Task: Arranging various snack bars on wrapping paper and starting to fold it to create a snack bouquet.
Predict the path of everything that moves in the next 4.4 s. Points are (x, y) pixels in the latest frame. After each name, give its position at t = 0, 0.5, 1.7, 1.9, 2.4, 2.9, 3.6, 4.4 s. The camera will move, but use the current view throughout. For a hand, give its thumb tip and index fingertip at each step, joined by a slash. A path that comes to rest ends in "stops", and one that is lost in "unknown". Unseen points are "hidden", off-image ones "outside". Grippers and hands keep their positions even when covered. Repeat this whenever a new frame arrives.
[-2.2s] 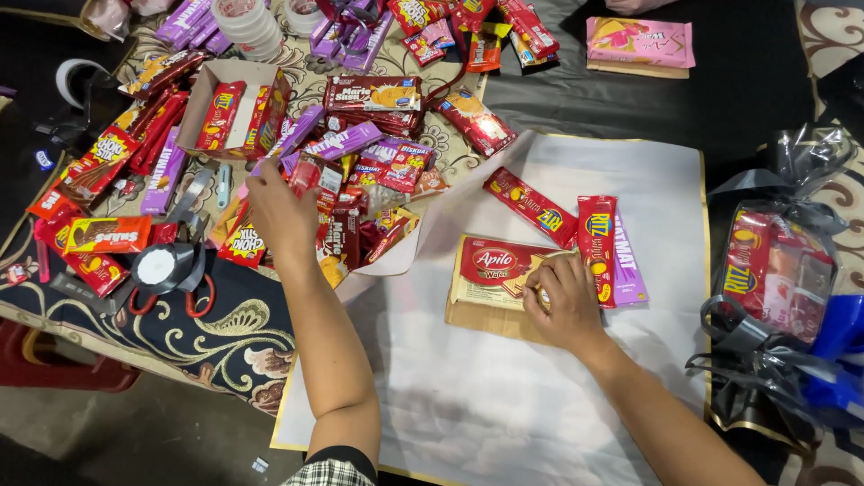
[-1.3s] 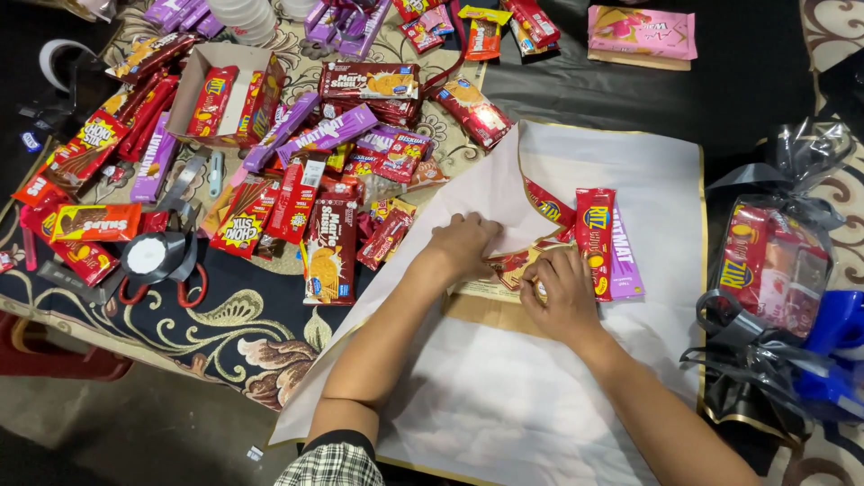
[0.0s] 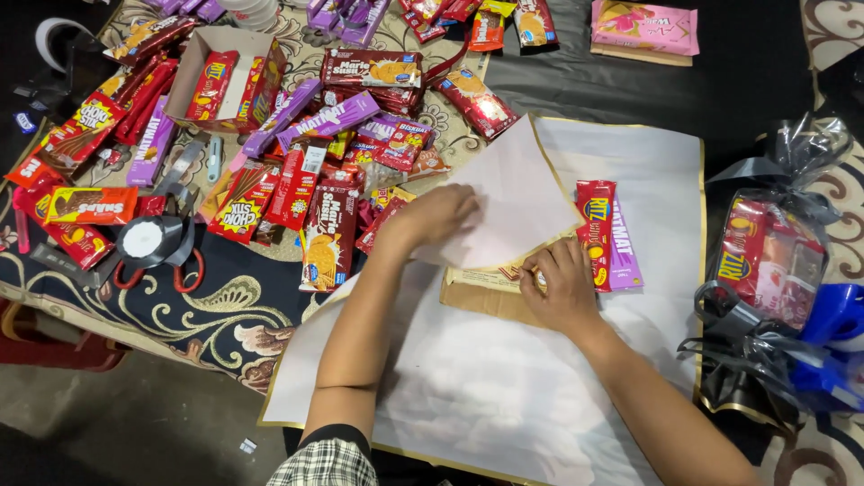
white wrapping paper with gold border: (499, 324) (494, 315) (495, 289) stops
Apilo wafer pack: (506, 277) (513, 259) stops
left hand: (476, 200)/(475, 206) (411, 188)/(407, 178) (463, 241)/(466, 221) (464, 245)/(466, 222) (468, 250)/(470, 229) (467, 250)/(474, 224) (467, 249)/(474, 223) (474, 245)/(476, 225)
right hand: (526, 272)/(531, 269) (527, 269)/(533, 269) (551, 256)/(561, 251) (551, 258)/(560, 250) (546, 266)/(553, 237) (548, 261)/(552, 236) (564, 261)/(561, 253) (516, 309)/(517, 313)

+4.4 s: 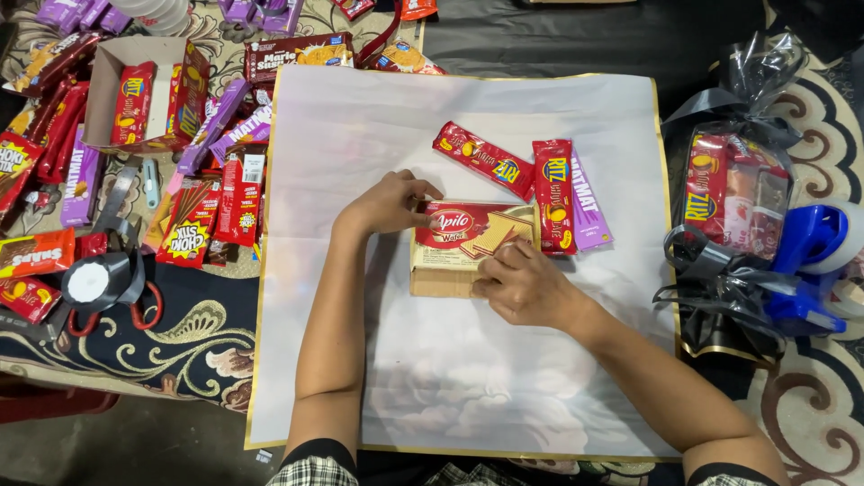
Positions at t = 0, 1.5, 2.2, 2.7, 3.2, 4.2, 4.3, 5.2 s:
red Ritz chocolate pack: (555, 196) (546, 177) (455, 289) (455, 288) (465, 256) (550, 193) stops
purple Matmat bar: (586, 197) (586, 197) (586, 197) (586, 197) (586, 197) (573, 178) (565, 164) (463, 288)
right hand: (486, 286)/(488, 290) (554, 202)/(563, 187) (465, 306)/(477, 289) (471, 308)/(480, 286) (496, 270)/(493, 258) (585, 206)/(596, 177) (589, 192)/(598, 165) (489, 309)/(477, 273)

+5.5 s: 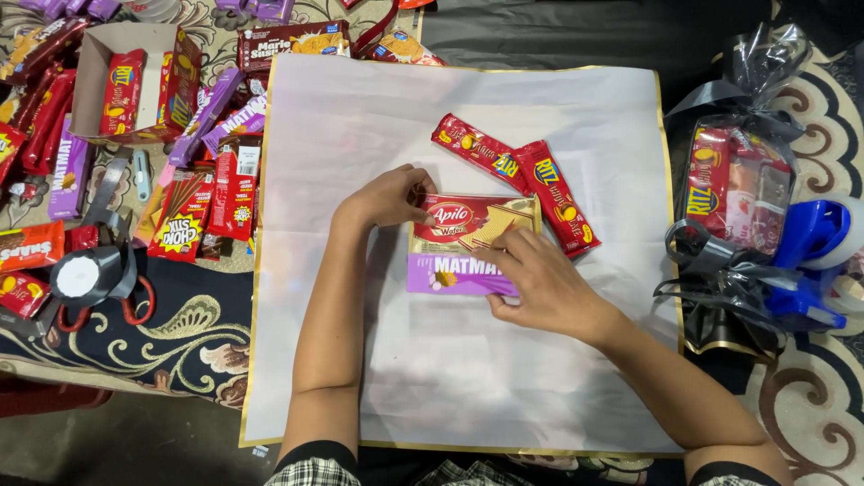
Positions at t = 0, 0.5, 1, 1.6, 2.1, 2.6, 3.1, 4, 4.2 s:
Apilo wafer pack: (475, 225) (473, 242) stops
red Ritz chocolate pack: (556, 198) (556, 198) (556, 198) (556, 198) (556, 198) (556, 198) (562, 194) (461, 277) (457, 281)
purple Matmat bar: (467, 274) (485, 210) (485, 206) (486, 203) (485, 202) (487, 205) (485, 206) (479, 207) (475, 210)
left hand: (431, 227)/(430, 199) (429, 233)/(427, 196) (420, 245)/(428, 194) (426, 228)/(427, 196) (423, 229)/(429, 189) (424, 227)/(429, 195) (423, 215)/(421, 182) (434, 213)/(441, 194) (434, 215)/(442, 196)
right hand: (493, 295)/(482, 258) (509, 231)/(501, 209) (498, 228)/(509, 202) (528, 224)/(525, 191) (530, 224)/(525, 194) (532, 224)/(525, 196) (563, 208)/(566, 188) (487, 280)/(477, 276) (484, 295)/(470, 277)

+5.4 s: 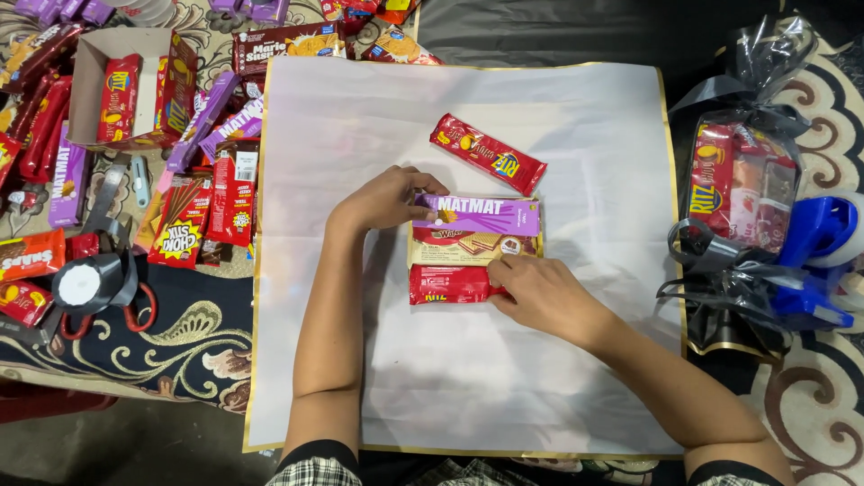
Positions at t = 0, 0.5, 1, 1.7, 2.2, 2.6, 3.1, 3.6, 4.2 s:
red Ritz chocolate pack: (487, 153) (487, 153) (487, 153) (487, 153) (505, 153) (537, 148) (465, 279) stops
right hand: (496, 296)/(504, 287) (492, 317)/(492, 282) (492, 294)/(492, 278) (559, 193)/(553, 166) (545, 198)/(549, 185) (561, 191)/(569, 170) (511, 288)/(505, 269) (524, 315)/(520, 280) (498, 304)/(488, 281)

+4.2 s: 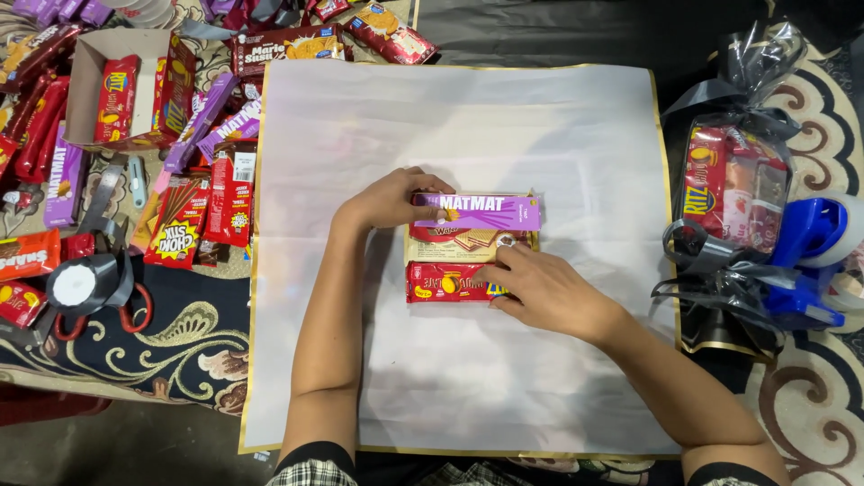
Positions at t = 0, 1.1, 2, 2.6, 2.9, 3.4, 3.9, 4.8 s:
red Choki Stix pack: (231, 197) (231, 197) (231, 197) (231, 197) (231, 197) (231, 197) (231, 197) (199, 157)
left hand: (446, 216)/(449, 196) (422, 207)/(423, 191) (289, 142)/(258, 138) (338, 150)/(310, 95) (472, 217)/(461, 174) (386, 164)/(388, 147) (414, 181)/(424, 170) (190, 165)/(194, 123)
right hand: (496, 304)/(486, 281) (503, 228)/(514, 194) (582, 173)/(562, 169) (565, 178)/(548, 177) (565, 180)/(549, 180) (558, 181)/(543, 182) stops

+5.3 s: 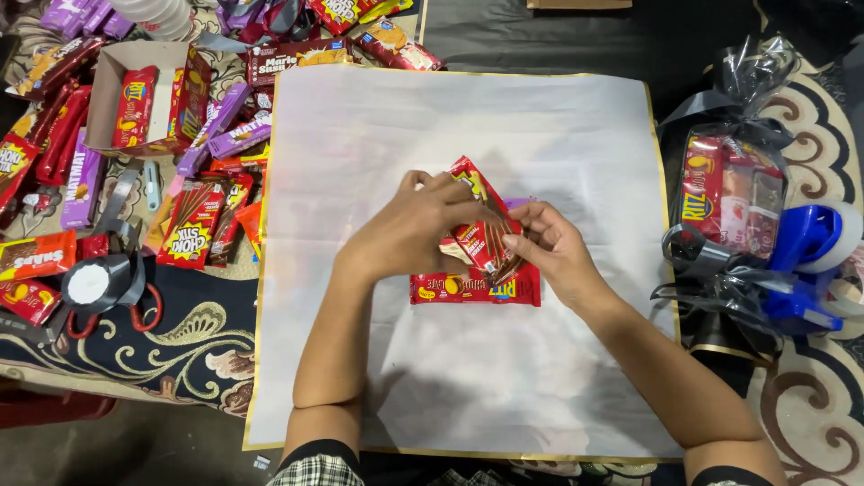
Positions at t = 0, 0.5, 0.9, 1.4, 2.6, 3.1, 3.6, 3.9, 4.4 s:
purple Matmat bar: (516, 207) (477, 212) stops
red Choki Stix pack: (483, 223) (464, 269) (464, 269) (461, 256) (459, 257) (461, 259) (475, 258) (483, 259) (485, 259)
left hand: (467, 278)/(492, 225) (416, 204)/(424, 191) (431, 206)/(434, 188) (431, 209)/(433, 198) (431, 212)/(432, 200) stops
right hand: (503, 242)/(509, 216) (492, 263)/(496, 243) (485, 288)/(489, 263) (486, 277)/(488, 265) (512, 289)/(521, 274) (518, 279)/(520, 279) (538, 276)/(541, 279) (548, 279)/(552, 280) (549, 281)/(550, 282)

